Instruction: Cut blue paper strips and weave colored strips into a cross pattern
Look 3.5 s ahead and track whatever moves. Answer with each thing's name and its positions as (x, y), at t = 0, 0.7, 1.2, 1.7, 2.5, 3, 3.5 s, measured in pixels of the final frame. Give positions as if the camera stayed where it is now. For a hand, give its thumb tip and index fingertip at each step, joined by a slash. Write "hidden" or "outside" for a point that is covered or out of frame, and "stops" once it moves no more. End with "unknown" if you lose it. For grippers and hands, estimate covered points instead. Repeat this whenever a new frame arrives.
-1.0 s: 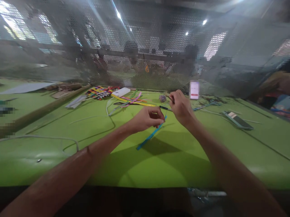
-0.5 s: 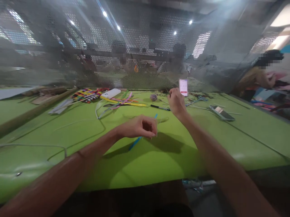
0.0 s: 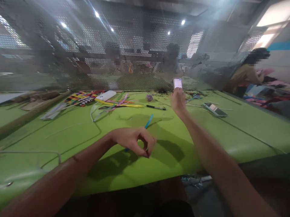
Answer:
orange-handled craft knife: hidden (179, 100) (172, 104) (163, 101) hidden hidden (166, 96)
left hand: (147, 159)/(147, 159) (138, 174)/(137, 169) (147, 152)/(146, 146) (147, 149)/(146, 144) stops
right hand: (175, 94)/(173, 91) (178, 94)/(177, 95) (163, 97)/(162, 99) (151, 91)/(153, 90) unknown

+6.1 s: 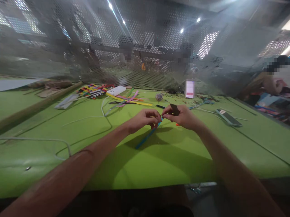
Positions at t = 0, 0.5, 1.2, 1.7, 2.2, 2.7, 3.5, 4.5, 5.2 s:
orange-handled craft knife: (176, 113) (174, 115) (173, 113) (178, 108) (161, 126) (159, 128) stops
thin bamboo sliver: (162, 116) (163, 119) (161, 117) (163, 112) (156, 122) stops
right hand: (163, 116)/(162, 116) (164, 120)/(163, 121) (162, 116)/(160, 115) (164, 112)/(171, 113) (157, 125)/(161, 129) stops

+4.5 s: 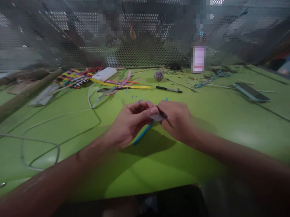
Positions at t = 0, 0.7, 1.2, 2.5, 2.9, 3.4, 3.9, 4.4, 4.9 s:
orange-handled craft knife: (160, 115) (160, 115) (161, 115) (177, 108) (172, 120) (177, 109) (178, 103) (171, 106) (177, 112)
blue paper strip: (148, 128) (148, 128) (148, 128) (148, 128) (148, 128) (148, 128) (148, 128) (148, 128) (155, 113)
thin bamboo sliver: (156, 113) (157, 113) (158, 113) (153, 99) (150, 112) (154, 109) (154, 110) (155, 109) (161, 131)
left hand: (163, 110)/(155, 110) (164, 110)/(156, 110) (164, 109)/(156, 109) (146, 105)/(145, 96) (148, 102)/(149, 102) (156, 115)/(153, 113) (155, 114)/(152, 114) (155, 112)/(153, 113) (158, 132)/(160, 134)
right hand: (161, 114)/(164, 118) (161, 114)/(162, 119) (161, 114)/(164, 118) (161, 104)/(160, 108) (162, 109)/(156, 112) (161, 108)/(157, 111) (157, 110)/(158, 112) (158, 108)/(161, 108) (172, 114)/(169, 115)

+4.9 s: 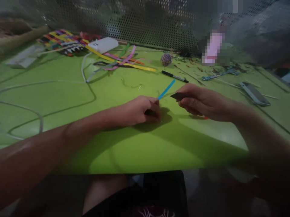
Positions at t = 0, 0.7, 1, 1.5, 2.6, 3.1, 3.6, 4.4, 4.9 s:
orange-handled craft knife: (185, 99) (177, 107) (175, 108) (176, 109) (177, 110) (186, 98) (188, 95) (181, 98) (180, 98)
blue paper strip: (159, 98) (158, 98) (158, 98) (158, 98) (157, 98) (158, 95) (156, 82) stops
thin bamboo sliver: (161, 118) (160, 117) (160, 115) (160, 115) (159, 118) (158, 106) (170, 97) (171, 100) (170, 101)
left hand: (158, 119)/(160, 121) (151, 116)/(155, 122) (152, 115)/(156, 122) (152, 116)/(157, 122) (152, 115)/(158, 120) (154, 106)/(156, 109) (172, 99)/(168, 102) (172, 102)/(169, 104) (171, 103)/(167, 104)
right hand: (179, 100)/(175, 102) (170, 117)/(163, 121) (168, 119)/(162, 122) (168, 118)/(164, 124) (169, 115)/(165, 124) (178, 100)/(174, 100) (179, 98)/(173, 99) (177, 100)/(171, 103) (178, 100)/(171, 104)

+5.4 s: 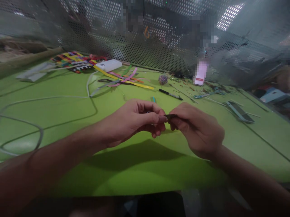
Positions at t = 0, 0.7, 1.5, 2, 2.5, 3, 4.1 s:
orange-handled craft knife: (175, 117) (174, 117) (175, 119) (175, 119) (175, 118) (175, 121) (173, 123)
left hand: (168, 122)/(164, 122) (169, 124)/(164, 122) (170, 124)/(165, 124) (169, 123)/(165, 124) (167, 122)/(165, 124) (168, 123)/(165, 127) (168, 126)/(164, 129)

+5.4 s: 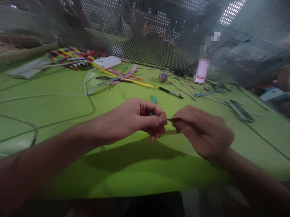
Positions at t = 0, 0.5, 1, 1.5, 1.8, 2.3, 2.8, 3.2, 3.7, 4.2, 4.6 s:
left hand: (173, 125)/(166, 128) (169, 124)/(166, 128) (168, 124)/(166, 129) (167, 125)/(167, 130) (168, 126)/(168, 130) stops

